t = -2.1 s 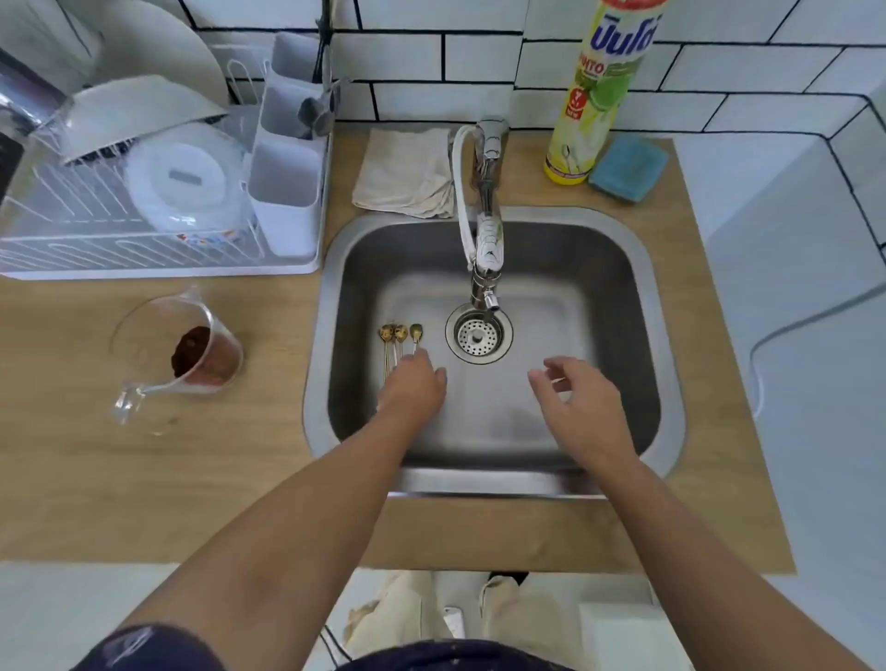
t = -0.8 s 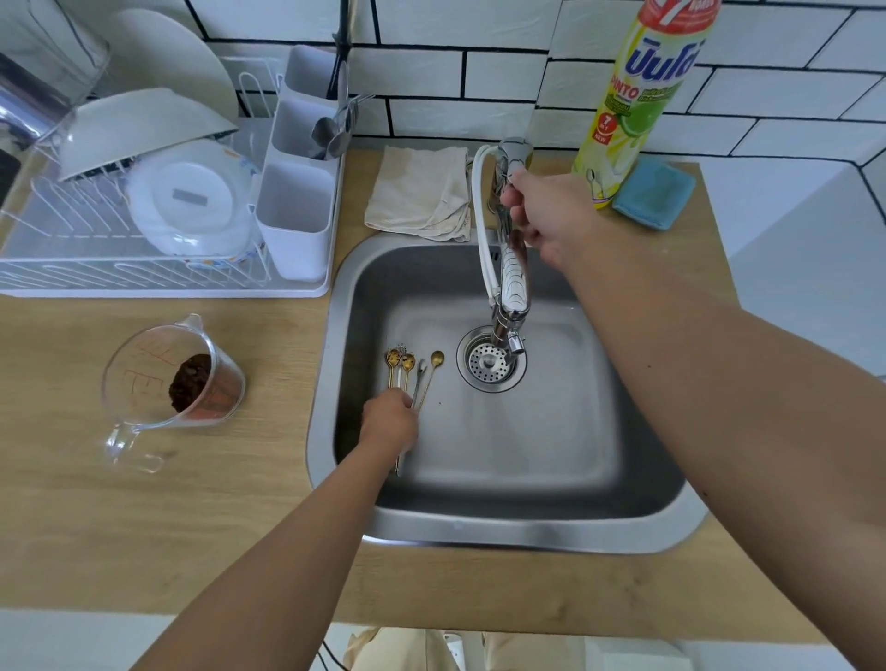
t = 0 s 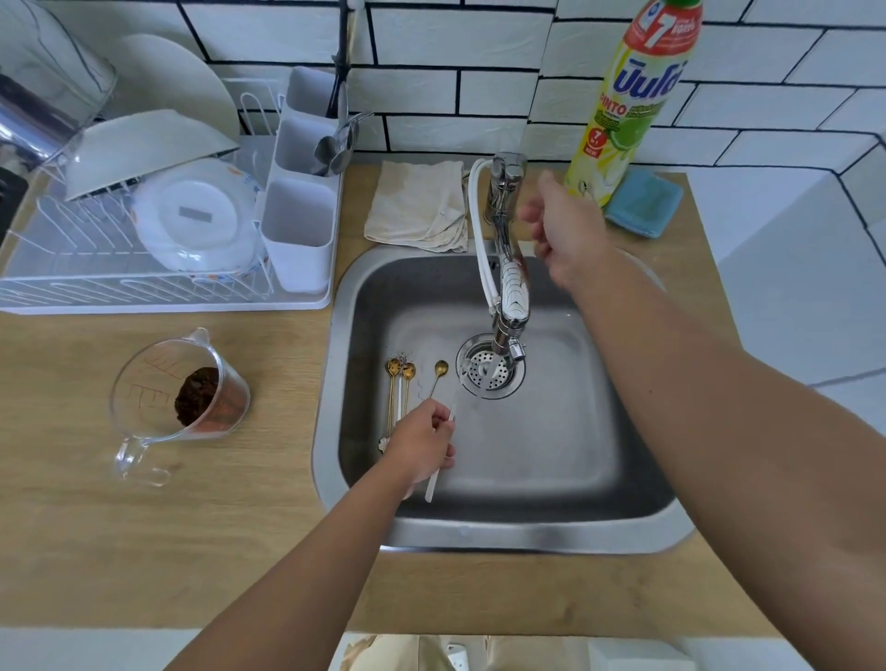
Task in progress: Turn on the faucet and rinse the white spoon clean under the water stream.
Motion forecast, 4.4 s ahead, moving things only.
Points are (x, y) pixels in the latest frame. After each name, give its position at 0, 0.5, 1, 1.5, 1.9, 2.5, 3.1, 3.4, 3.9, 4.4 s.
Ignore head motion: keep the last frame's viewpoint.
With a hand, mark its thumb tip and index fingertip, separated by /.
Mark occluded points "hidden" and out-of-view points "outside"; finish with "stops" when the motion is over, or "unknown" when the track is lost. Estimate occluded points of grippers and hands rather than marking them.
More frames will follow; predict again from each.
long white spoon: (440, 457) (465, 428) (461, 417) (463, 413) (460, 410) (460, 414) (465, 414) (465, 411) (539, 352) (539, 360)
left hand: (445, 418)/(451, 420) (465, 421)/(469, 426) (461, 417)/(463, 425) (462, 417)/(463, 425) (460, 408)/(466, 429) (451, 411)/(459, 441) (461, 404)/(466, 434) (460, 401)/(463, 434) (483, 373)/(493, 379) (498, 376)/(499, 394)
right hand: (543, 181)/(526, 207) (470, 393)/(486, 378) (479, 377)/(482, 371) (477, 376)/(474, 373) (470, 381)/(471, 366) (478, 378)/(469, 377) (484, 378)/(478, 377) (482, 372)/(474, 371) (564, 336)/(563, 335) (559, 346)/(555, 348)

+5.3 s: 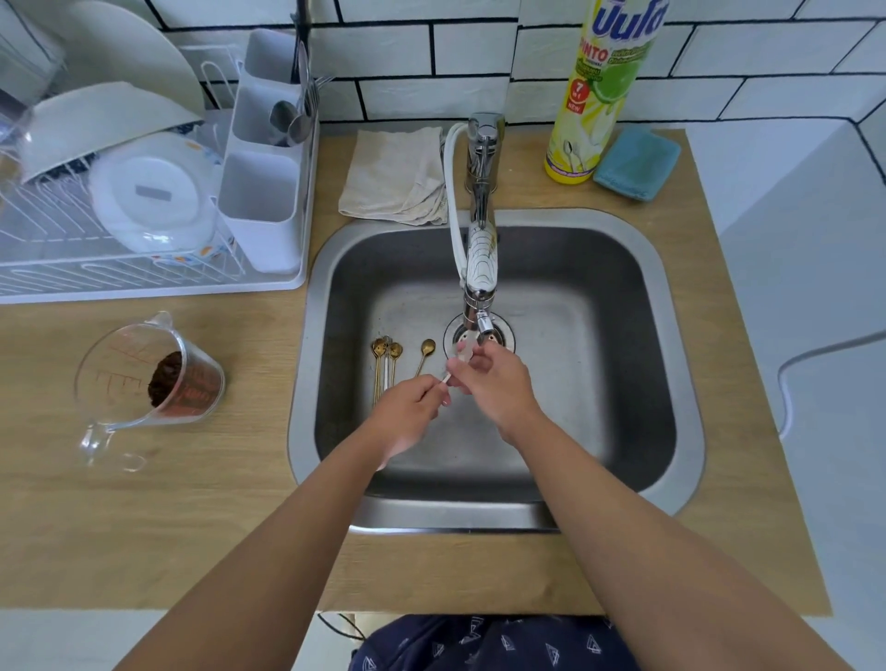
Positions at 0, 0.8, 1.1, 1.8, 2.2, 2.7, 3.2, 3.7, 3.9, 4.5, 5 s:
long white spoon: (440, 386) (440, 385) (445, 382) (464, 369) (452, 368) (451, 380) (483, 354) (505, 337) (522, 329) (522, 325) (515, 325)
left hand: (440, 381)/(448, 404) (440, 382)/(441, 410) (444, 377)/(444, 401) (443, 383)/(450, 406) (436, 379)/(444, 403) (439, 377)/(426, 421) (452, 365)/(459, 392) (480, 347)/(483, 371) (472, 351)/(477, 378) (474, 348)/(475, 380) (458, 349)/(462, 378)
right hand: (457, 358)/(455, 354) (454, 355)/(447, 343) (466, 344)/(458, 353) (467, 350)/(462, 363) (440, 372)/(435, 378) (473, 345)/(467, 352) (496, 328)/(499, 345) (507, 322)/(511, 339) (531, 307)/(534, 321) (526, 296)/(536, 316) (515, 304)/(527, 323)

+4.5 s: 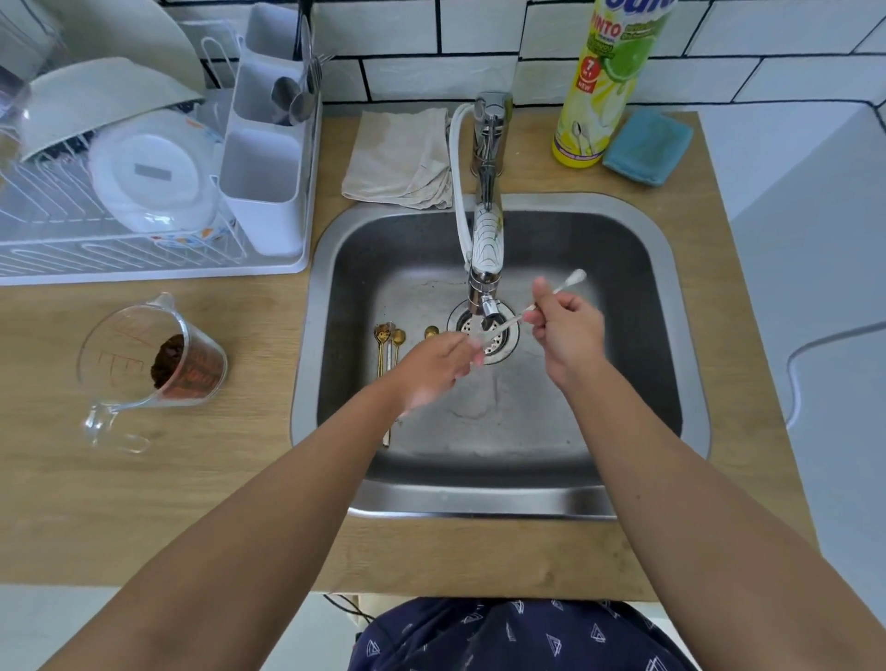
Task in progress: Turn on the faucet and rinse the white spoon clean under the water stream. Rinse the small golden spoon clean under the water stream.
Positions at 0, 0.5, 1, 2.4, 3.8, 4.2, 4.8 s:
long white spoon: (527, 311) (520, 311) (456, 356) (460, 348) (521, 306) (547, 308) (558, 324)
left hand: (478, 334)/(478, 367) (462, 335)/(465, 364) (446, 360)/(444, 390) (451, 351)/(455, 379) (472, 347)/(471, 377) (484, 360)/(477, 398) (418, 369)/(420, 360)
right hand: (532, 282)/(542, 302) (520, 290)/(532, 309) (466, 328)/(475, 316) (467, 329)/(458, 335) (525, 285)/(516, 292) (536, 296)/(523, 304) (528, 301)/(519, 313)

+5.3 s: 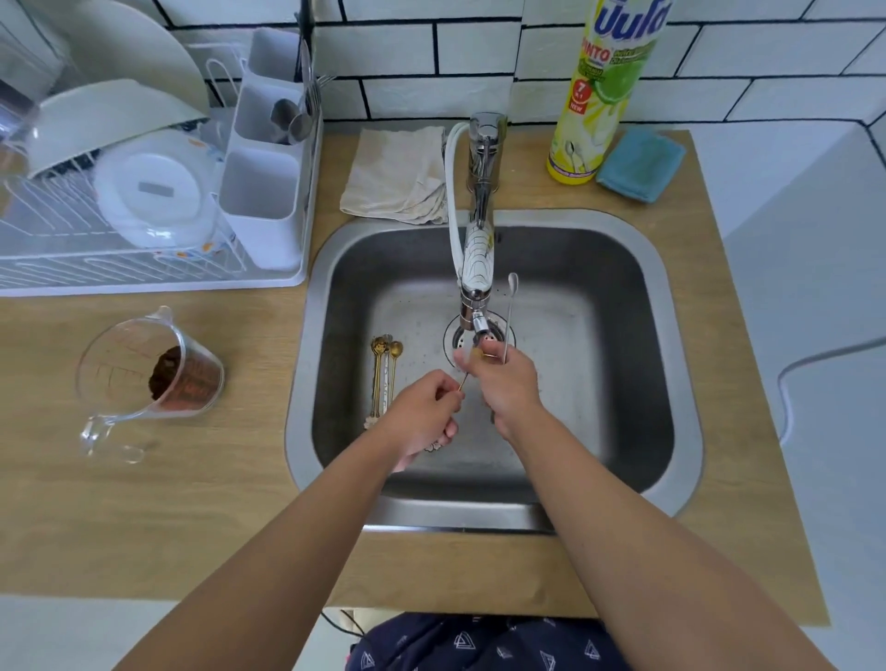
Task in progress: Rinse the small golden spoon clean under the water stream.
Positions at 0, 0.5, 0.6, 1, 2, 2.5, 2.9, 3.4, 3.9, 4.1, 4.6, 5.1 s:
long white spoon: (507, 339) (488, 346) (489, 347) (499, 344) (499, 346) (498, 348) (490, 351) (558, 336) (567, 336) (574, 332) (556, 341) (561, 336)
small golden spoon: (460, 387) (445, 386) (444, 388) (453, 384) (451, 391) (450, 392) (445, 386) (495, 358) (511, 350) (519, 351) (508, 346) (511, 346)
left hand: (457, 392)/(459, 400) (444, 388)/(447, 395) (442, 386)/(444, 395) (455, 383)/(461, 396) (449, 385)/(456, 397) (444, 386)/(454, 405) (439, 381)/(446, 403) (466, 360)/(473, 366) (467, 339)/(483, 355) (476, 352)/(495, 360) (463, 339)/(474, 366) (469, 353)/(485, 367)
right hand: (457, 351)/(470, 348) (465, 345)/(450, 347) (456, 352)/(449, 350) (468, 344)/(456, 353) (459, 347)/(452, 360) (465, 344)/(466, 363) (461, 348)/(451, 360) (533, 326)/(518, 337) (539, 330)/(523, 339) (541, 323)/(531, 333) (516, 323)/(506, 339) (520, 319)/(521, 338)

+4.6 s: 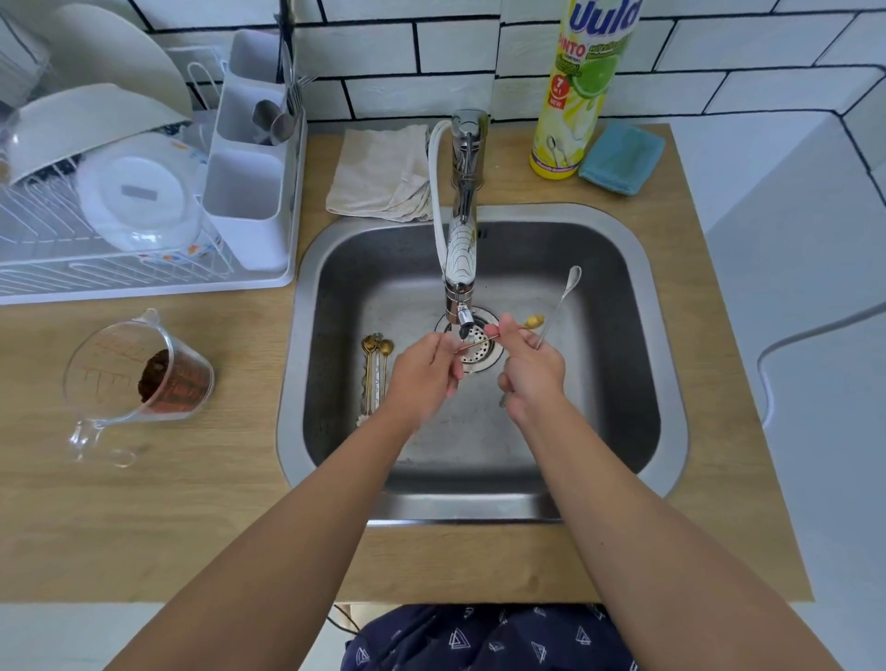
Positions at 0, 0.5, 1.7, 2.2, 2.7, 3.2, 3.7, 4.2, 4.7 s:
long white spoon: (543, 333) (548, 328) (493, 338) (489, 346) (511, 336) (499, 343) (490, 342) (506, 343) (479, 343)
small golden spoon: (491, 336) (495, 335) (465, 335) (454, 357) (457, 358) (456, 360) (448, 364) (447, 374) (431, 372)
left hand: (452, 334)/(463, 360) (458, 348)/(473, 361) (449, 351)/(460, 369) (440, 383)/(450, 405) (440, 380)/(440, 396) (443, 375)/(441, 400) (438, 373)/(440, 405) (433, 388)/(413, 408) (424, 378)/(426, 405)
right hand: (503, 317)/(494, 333) (507, 312)/(508, 332) (451, 342)/(457, 349) (443, 354)/(443, 362) (464, 334)/(462, 344) (458, 336)/(457, 350) (443, 351)/(444, 353) (460, 339)/(461, 345) (448, 343)/(444, 350)

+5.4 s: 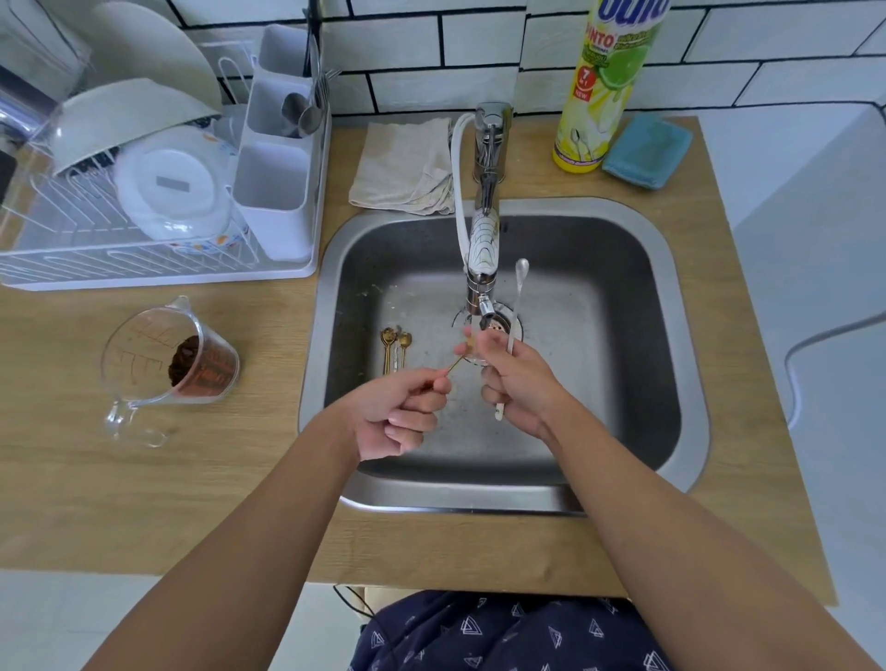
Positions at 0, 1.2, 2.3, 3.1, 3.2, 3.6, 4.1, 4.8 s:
long white spoon: (512, 336) (508, 327) (553, 311) (553, 319) (554, 317) (551, 320) (554, 317) (536, 319)
small golden spoon: (450, 368) (452, 364) (515, 314) (514, 319) (516, 319) (512, 320) (514, 321) (499, 319)
left hand: (447, 373)/(437, 388) (441, 368)/(446, 396) (486, 336)/(494, 353) (470, 328)/(490, 345) (474, 328)/(490, 345) (480, 341)/(495, 357) (472, 340)/(491, 342) (472, 342)/(480, 348)
right hand: (476, 335)/(463, 339) (479, 326)/(477, 342) (512, 304)/(506, 316) (509, 309)/(507, 324) (510, 305)/(510, 320) (508, 307)/(507, 323) (510, 305)/(512, 323) (490, 309)/(485, 321)

